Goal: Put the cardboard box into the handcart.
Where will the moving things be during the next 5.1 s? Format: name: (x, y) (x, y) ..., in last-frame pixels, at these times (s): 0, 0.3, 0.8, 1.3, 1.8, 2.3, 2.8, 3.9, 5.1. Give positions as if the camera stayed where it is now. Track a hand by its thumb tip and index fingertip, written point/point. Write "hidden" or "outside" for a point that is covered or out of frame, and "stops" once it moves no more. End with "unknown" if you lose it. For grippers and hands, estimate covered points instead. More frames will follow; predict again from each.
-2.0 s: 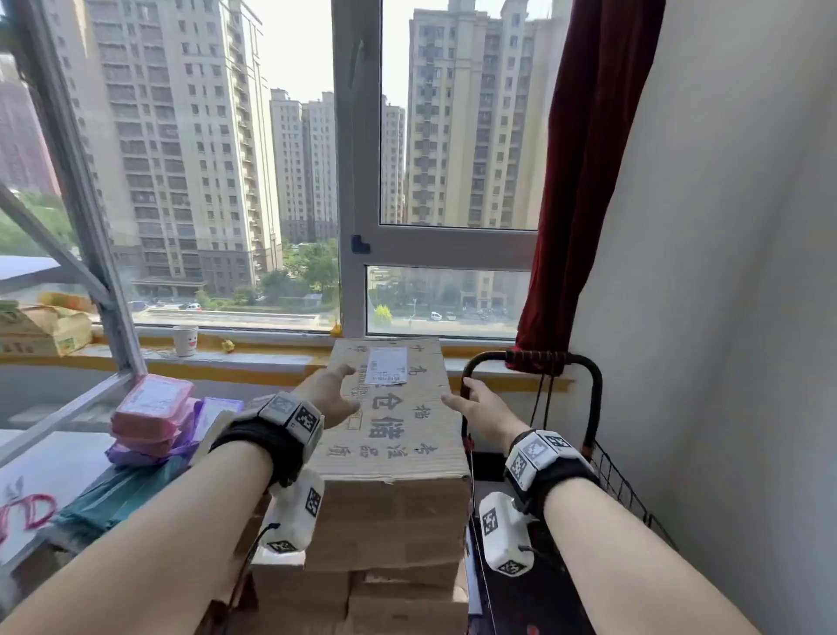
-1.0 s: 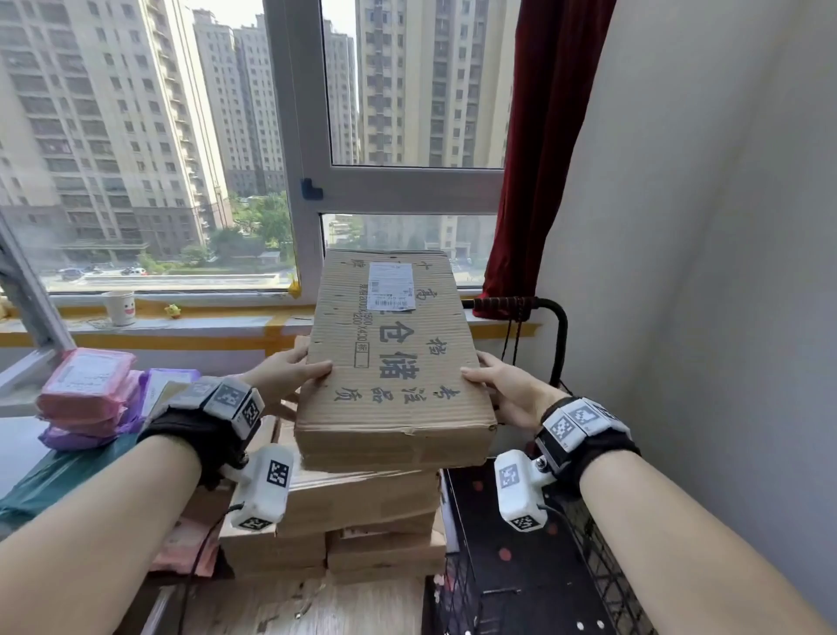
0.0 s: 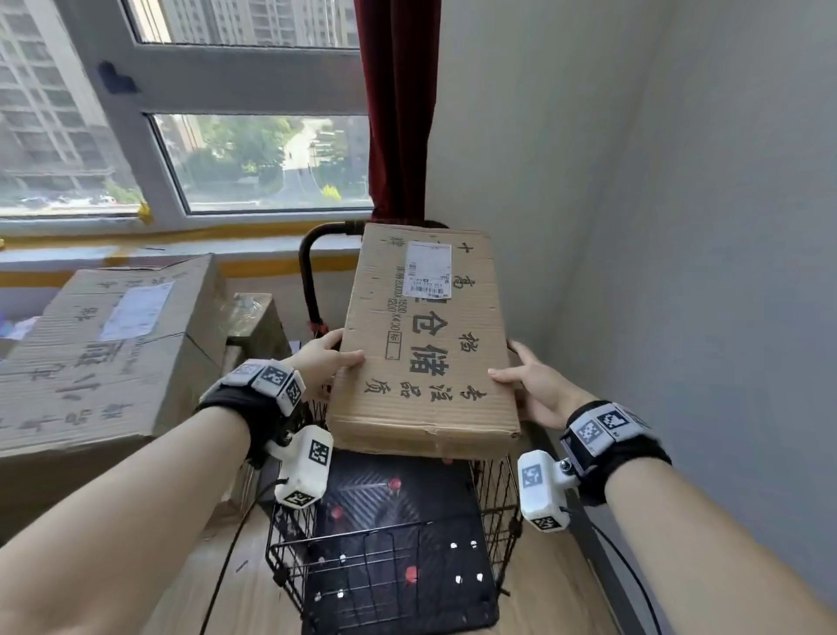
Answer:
large flat printed cardboard box (仓储): (424, 334) (412, 353) (406, 395) (397, 427) (400, 424) (395, 420) (395, 406) (393, 422) (389, 427)
left hand: (363, 355)/(358, 335) (361, 372)/(361, 357) (363, 412)/(356, 401) (366, 429)/(357, 425) (372, 433)/(363, 432) (385, 443)/(364, 442) (405, 420)/(384, 437) (334, 442)/(317, 451) (341, 456)/(325, 450)
right hand: (489, 377)/(494, 341) (461, 385)/(471, 354) (447, 418)/(458, 398) (439, 452)/(445, 432) (441, 437)/(442, 420) (423, 429)/(463, 416) (415, 419)/(434, 444) (442, 421)/(452, 432) (438, 438)/(453, 431)

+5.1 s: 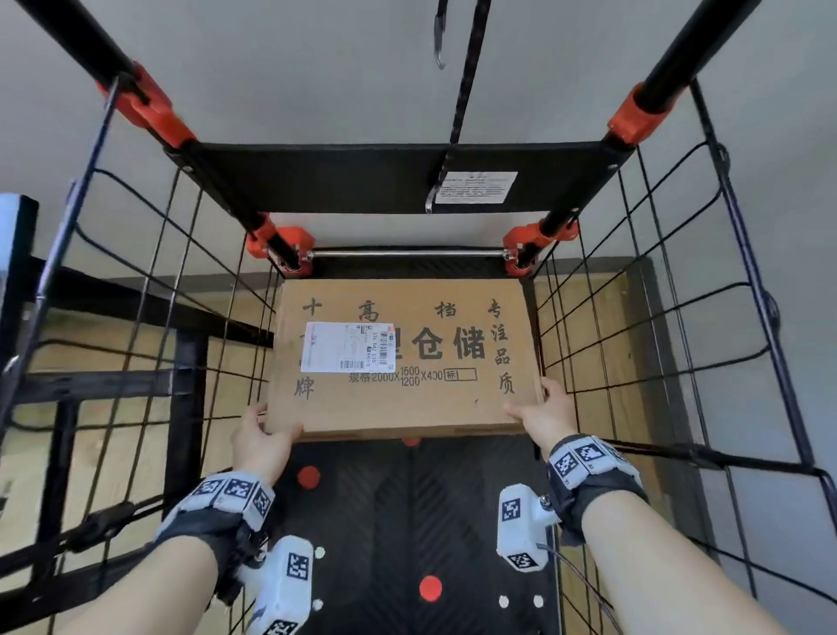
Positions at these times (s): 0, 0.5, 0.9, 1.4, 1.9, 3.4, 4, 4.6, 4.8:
large flat printed cardboard box (仓储): (403, 356) (414, 337) (413, 330) (410, 316) stops
left hand: (299, 427)/(268, 402) (313, 406)/(293, 379) (349, 406)/(349, 388) outside unknown
right hand: (507, 407)/(537, 381) (511, 398)/(537, 366) (507, 414)/(512, 402) outside unknown

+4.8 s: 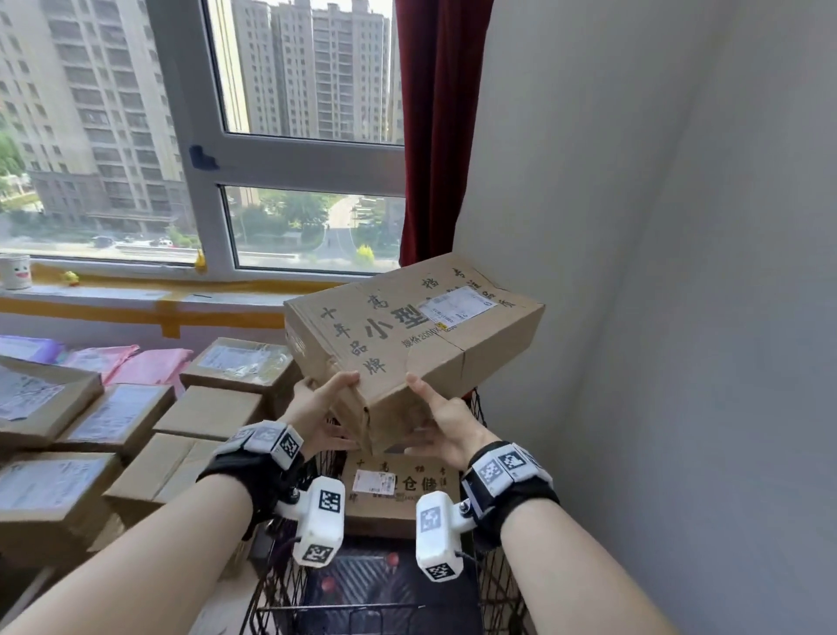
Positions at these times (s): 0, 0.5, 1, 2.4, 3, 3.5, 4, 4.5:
large printed cardboard box (小型): (412, 338) (380, 333) (409, 356) (390, 506) (392, 545) (394, 551) (395, 561) (392, 591)
left hand: (363, 378)/(336, 376) (284, 351)/(289, 355) (310, 352)/(308, 347) (318, 509)/(305, 494) (324, 531)/(313, 518) (339, 544)/(324, 536) (347, 558)/(325, 544) (353, 592)/(324, 571)
right hand: (401, 374)/(418, 399) (508, 319)/(533, 339) (494, 366)/(500, 363) (475, 507)/(493, 501) (443, 523)/(481, 530) (455, 533)/(482, 529) (451, 554)/(481, 551) (446, 588)/(472, 582)

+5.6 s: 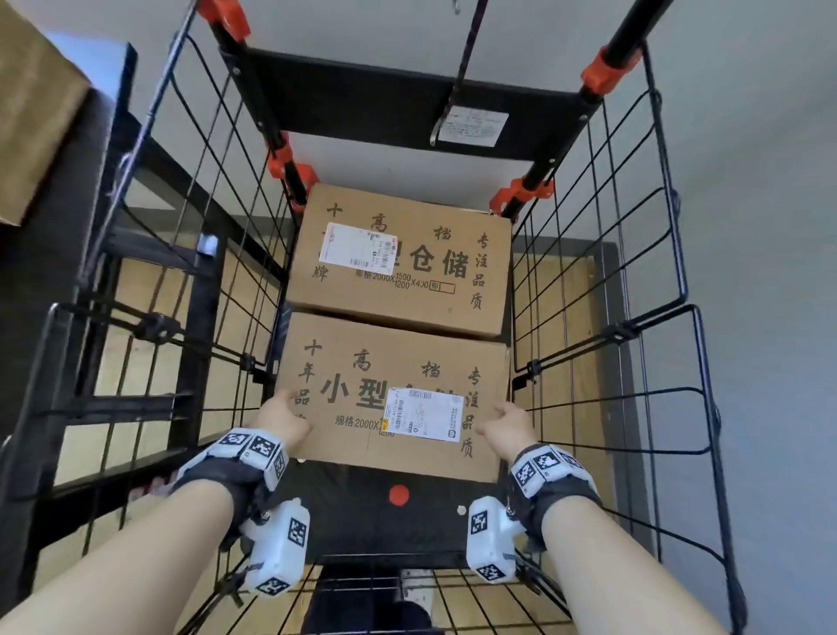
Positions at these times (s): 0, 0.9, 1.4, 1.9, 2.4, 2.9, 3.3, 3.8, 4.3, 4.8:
large printed cardboard box (小型): (392, 397) (371, 429) stops
small creased cardboard box with white label: hidden hidden hidden hidden hidden hidden hidden hidden (439, 378) (396, 417)

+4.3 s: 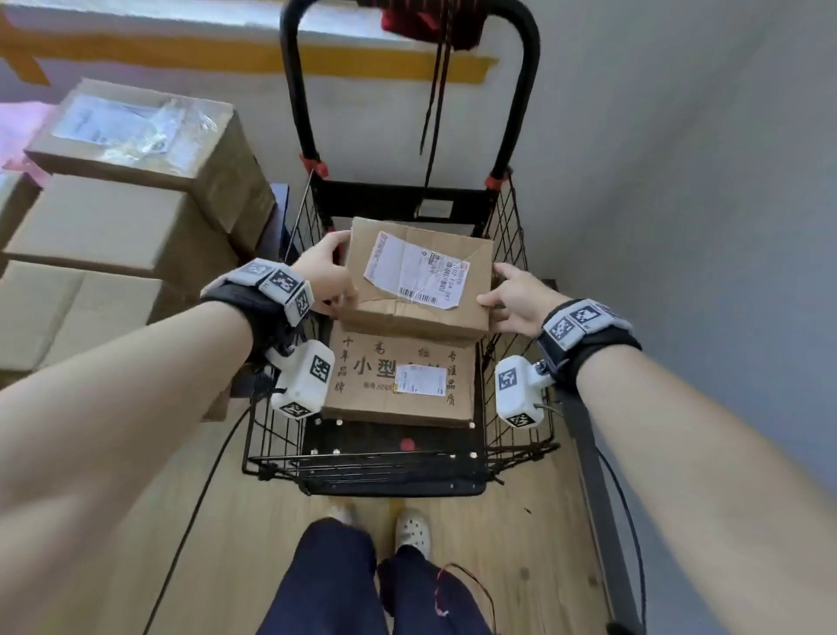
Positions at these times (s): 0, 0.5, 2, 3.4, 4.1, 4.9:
small creased cardboard box with white label: (416, 278) (403, 350) (374, 447) stops
small plain cardboard box with center seam: (72, 321) (72, 321) (72, 321) (72, 321) (72, 321) (97, 327)
left hand: (351, 297)/(354, 235) (359, 353)/(364, 299) (346, 415)/(347, 407) (365, 379)/(370, 380) (211, 313)/(230, 304) outside
right hand: (485, 304)/(489, 267) (444, 336)/(447, 336) (410, 408)/(417, 420) (415, 361)/(411, 355) (320, 306)/(326, 299) (111, 346)/(161, 312)

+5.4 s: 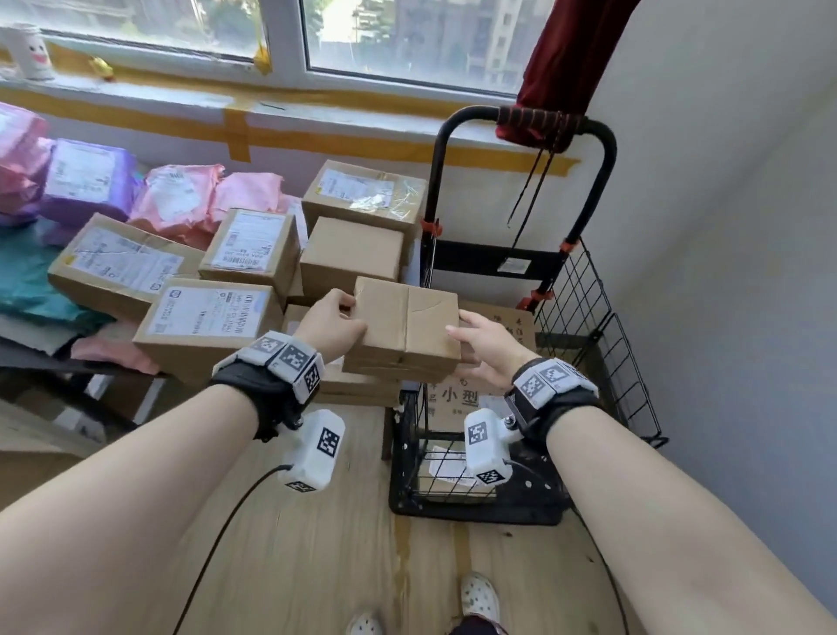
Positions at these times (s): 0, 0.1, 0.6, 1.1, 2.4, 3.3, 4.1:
small plain cardboard box with center seam: (404, 327) (432, 329) (522, 321) (525, 366) (528, 472) (523, 462) (523, 462)
left hand: (364, 325)/(356, 305) (396, 325)/(386, 309) (512, 308)/(502, 280) (516, 343)/(507, 326) (505, 433)/(504, 447) (508, 424)/(506, 428) (497, 269)/(498, 273)
right hand: (448, 331)/(445, 314) (478, 333)/(477, 314) (574, 323)/(569, 298) (561, 353)/(555, 341) (552, 439)/(555, 458) (546, 425)/(545, 437) (528, 258)/(516, 274)

